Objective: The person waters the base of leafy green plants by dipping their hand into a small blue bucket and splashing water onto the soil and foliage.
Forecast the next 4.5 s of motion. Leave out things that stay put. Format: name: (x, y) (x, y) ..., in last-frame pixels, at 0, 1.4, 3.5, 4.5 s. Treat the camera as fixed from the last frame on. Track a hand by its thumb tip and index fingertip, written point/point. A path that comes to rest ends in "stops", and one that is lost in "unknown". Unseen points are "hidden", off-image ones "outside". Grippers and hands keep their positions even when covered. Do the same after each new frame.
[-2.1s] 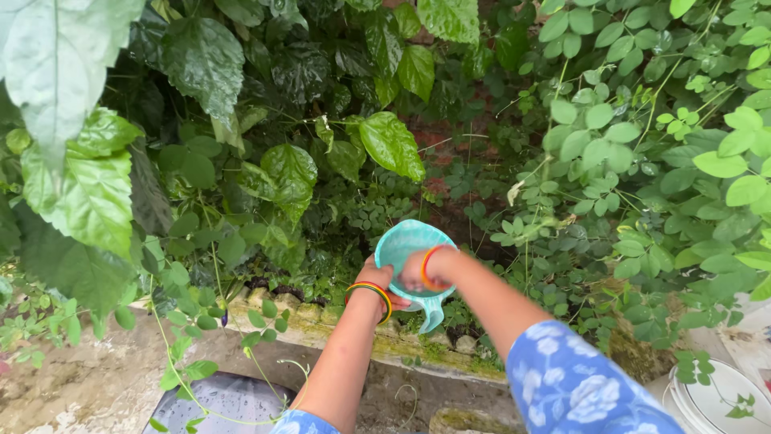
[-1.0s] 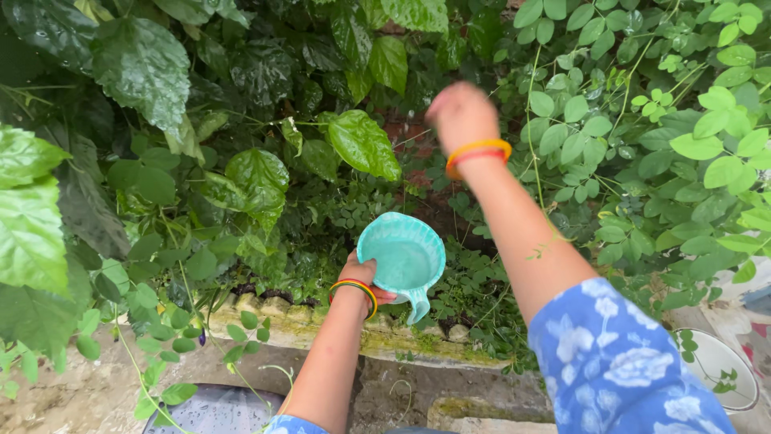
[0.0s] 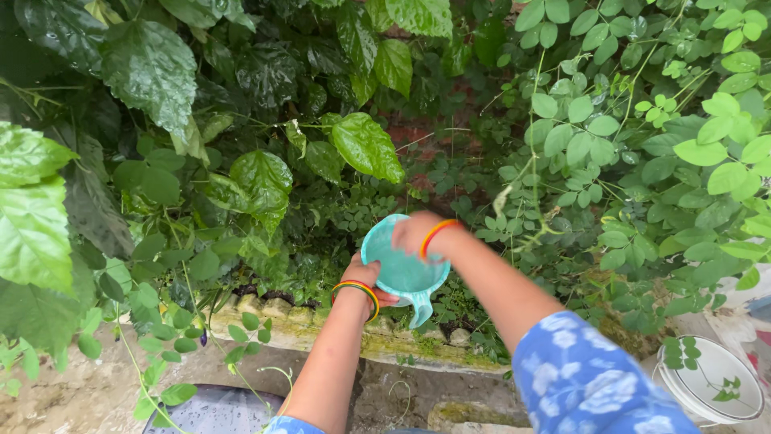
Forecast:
turquoise plastic mug with handle: (405, 257) (399, 260) (400, 272) (398, 268)
left hand: (377, 263)/(376, 251) (369, 264)/(366, 252) (368, 281)/(369, 257) (366, 279)/(361, 255)
right hand: (402, 243)/(396, 245) (431, 168)/(421, 176) (469, 124)/(455, 132) (402, 256)/(406, 259)

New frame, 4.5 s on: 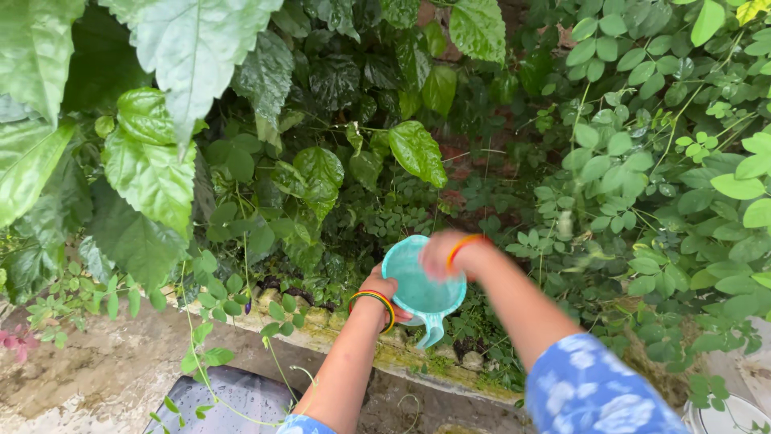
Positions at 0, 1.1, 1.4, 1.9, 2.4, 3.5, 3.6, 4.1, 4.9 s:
right hand: (430, 267)/(433, 271) (426, 185)/(430, 189) (482, 155)/(470, 160) (452, 216)/(455, 222) (424, 285)/(419, 285) (460, 163)/(459, 166) (533, 103)/(519, 107) (406, 272)/(405, 280) (420, 283)/(423, 285)

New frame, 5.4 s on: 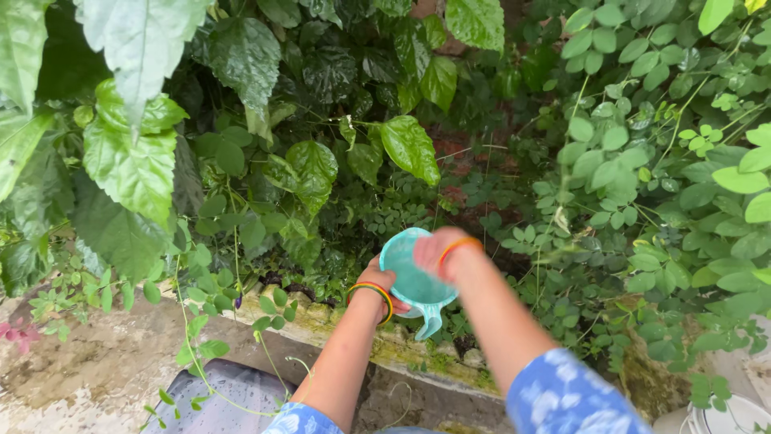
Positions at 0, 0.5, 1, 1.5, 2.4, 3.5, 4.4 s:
turquoise plastic mug with handle: (422, 270) (409, 276) (410, 284) stops
left hand: (391, 277)/(389, 255) (383, 283)/(378, 262) (386, 293)/(381, 267) (391, 286)/(384, 259) (386, 288)/(378, 262) (392, 287)/(387, 261) (385, 291)/(378, 262)
right hand: (441, 229)/(438, 226) (506, 178)/(496, 168) (445, 186)/(434, 175) (418, 248)/(407, 244) (443, 205)/(432, 195) (480, 233)/(473, 228) (433, 258)/(422, 262)

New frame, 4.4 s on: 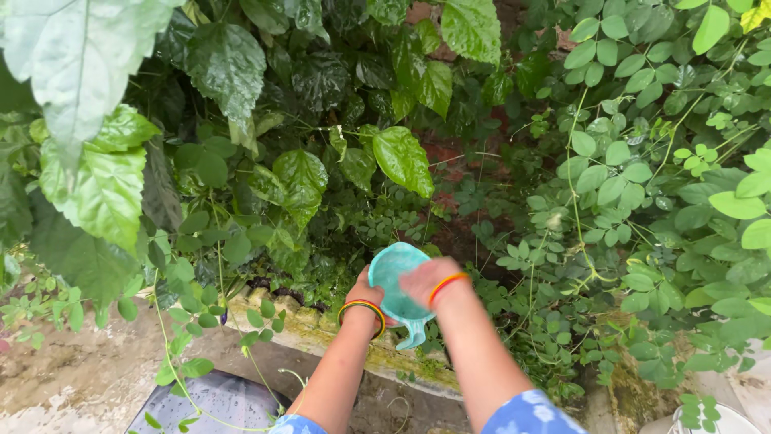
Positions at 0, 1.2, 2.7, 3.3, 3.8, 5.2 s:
right hand: (426, 259)/(415, 262) (543, 154)/(537, 135) (500, 169)/(493, 155) (418, 262)/(405, 261) (425, 253)/(417, 253) (398, 308)/(403, 315)

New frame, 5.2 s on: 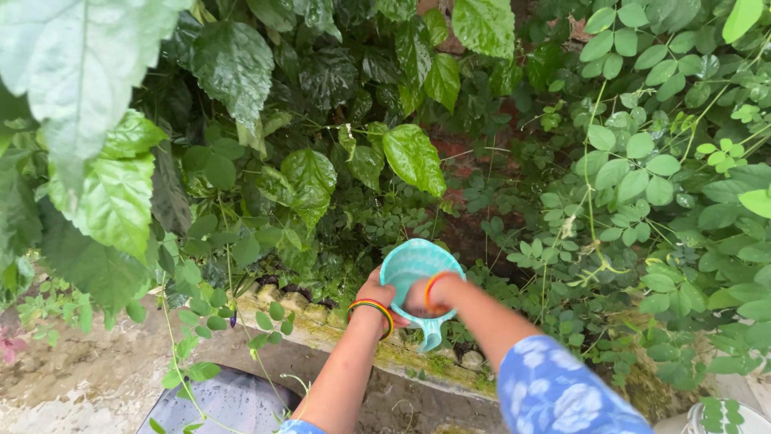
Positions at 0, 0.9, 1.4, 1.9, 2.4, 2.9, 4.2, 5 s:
right hand: (407, 305)/(412, 312) (424, 254)/(426, 250) (396, 293)/(394, 293) (505, 155)/(493, 159) (405, 304)/(412, 306) (415, 265)/(407, 263) (521, 139)/(511, 135) (514, 158)/(505, 155)

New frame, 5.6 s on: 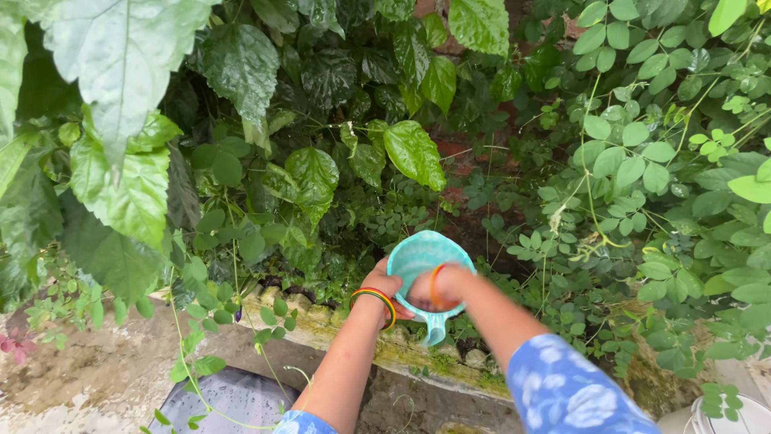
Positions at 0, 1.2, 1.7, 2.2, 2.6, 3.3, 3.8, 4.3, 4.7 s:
turquoise plastic mug with handle: (431, 275) (410, 273) (427, 275) (429, 274) (434, 281) (430, 282) (396, 280) (407, 284) (406, 281)
left hand: (399, 285)/(399, 257) (382, 287)/(382, 258) (395, 286)/(399, 256) (396, 286)/(399, 255) (402, 286)/(407, 260) (396, 289)/(398, 261) (369, 294)/(363, 268) (382, 298)/(377, 271) (380, 290)/(374, 263)
right hand: (412, 294)/(414, 301) (459, 163)/(450, 165) (414, 271)/(421, 272) (438, 235)/(430, 246) (434, 248)/(430, 252) (412, 304)/(414, 300) (446, 160)/(436, 155) (391, 267)/(391, 269) (454, 208)/(452, 206)

